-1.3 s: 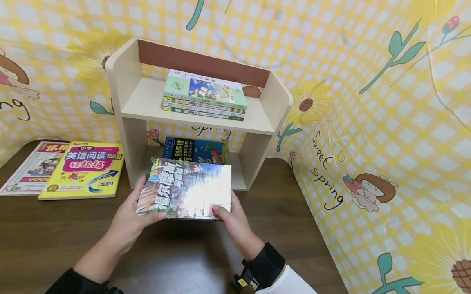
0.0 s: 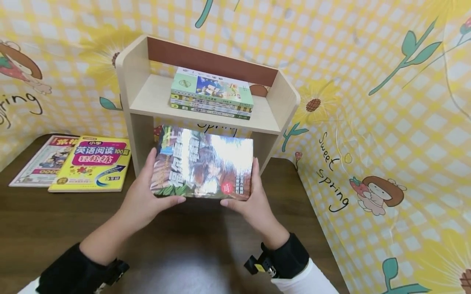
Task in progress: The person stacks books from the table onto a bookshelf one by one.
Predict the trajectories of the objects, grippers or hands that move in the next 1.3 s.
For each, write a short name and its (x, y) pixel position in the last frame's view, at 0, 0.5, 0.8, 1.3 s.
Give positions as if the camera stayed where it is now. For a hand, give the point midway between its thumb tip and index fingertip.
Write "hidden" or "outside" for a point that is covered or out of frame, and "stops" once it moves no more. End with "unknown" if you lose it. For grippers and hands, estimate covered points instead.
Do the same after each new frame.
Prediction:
dark illustrated detective book: (203, 163) (209, 115) (209, 102) (211, 89)
left hand: (163, 168) (170, 117) (172, 103) (178, 89)
right hand: (234, 176) (238, 127) (236, 113) (234, 102)

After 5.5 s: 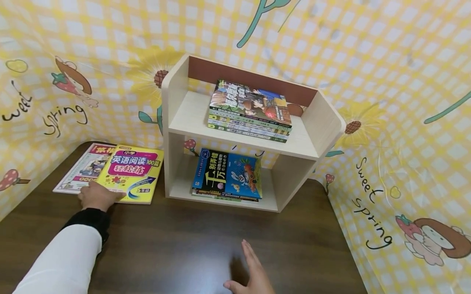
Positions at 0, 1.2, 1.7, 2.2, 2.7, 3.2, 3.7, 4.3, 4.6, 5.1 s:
yellow English reading workbook: (130, 174) (92, 195) (130, 215) (184, 243) (222, 232) (224, 246) (221, 267) (225, 264) (224, 248) (230, 242)
left hand: (104, 190) (65, 218) unknown
right hand: (226, 258) (223, 262) (221, 260) (220, 243) (236, 235) (243, 237) (241, 248) (244, 235) (254, 223) (269, 217)

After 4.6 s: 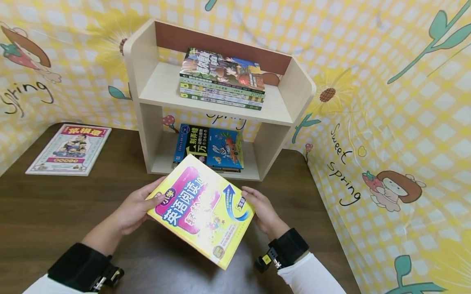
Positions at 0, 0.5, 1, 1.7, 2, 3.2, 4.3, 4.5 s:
yellow English reading workbook: (202, 209) (208, 203) (204, 179) (203, 176) (203, 177) (206, 159) (208, 144) (208, 144)
left hand: (161, 185) (164, 182) (159, 173) (167, 180) (170, 184) (178, 165) (183, 150) (182, 150)
right hand: (234, 189) (248, 183) (230, 191) (227, 190) (226, 187) (223, 167) (222, 156) (222, 156)

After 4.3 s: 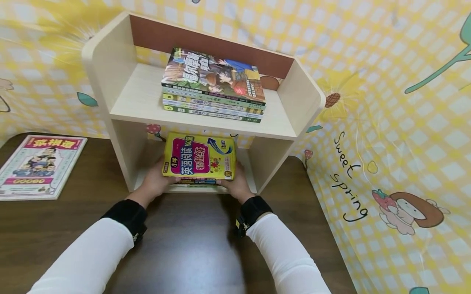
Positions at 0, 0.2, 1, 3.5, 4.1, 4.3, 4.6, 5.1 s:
white and pink cartoon book: (38, 167) (38, 167) (38, 167) (35, 178) (44, 222) (102, 222) (165, 221) (177, 223)
left hand: (170, 164) (170, 164) (119, 198) (7, 196) (24, 244) (75, 246) (138, 239) (153, 234)
right hand: (215, 169) (215, 169) (214, 198) (191, 260) (191, 247) (186, 237) (191, 233) (203, 227)

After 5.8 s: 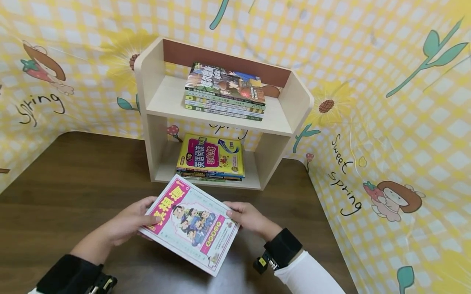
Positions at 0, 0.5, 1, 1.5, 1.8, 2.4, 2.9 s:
white and pink cartoon book: (191, 224) (203, 206) (201, 194) (202, 196) (207, 195) (218, 146) hidden
left hand: (157, 205) (165, 194) (162, 189) (164, 192) (172, 198) (180, 153) unknown
right hand: (217, 206) (237, 184) (235, 189) (227, 202) (235, 201) (251, 159) unknown

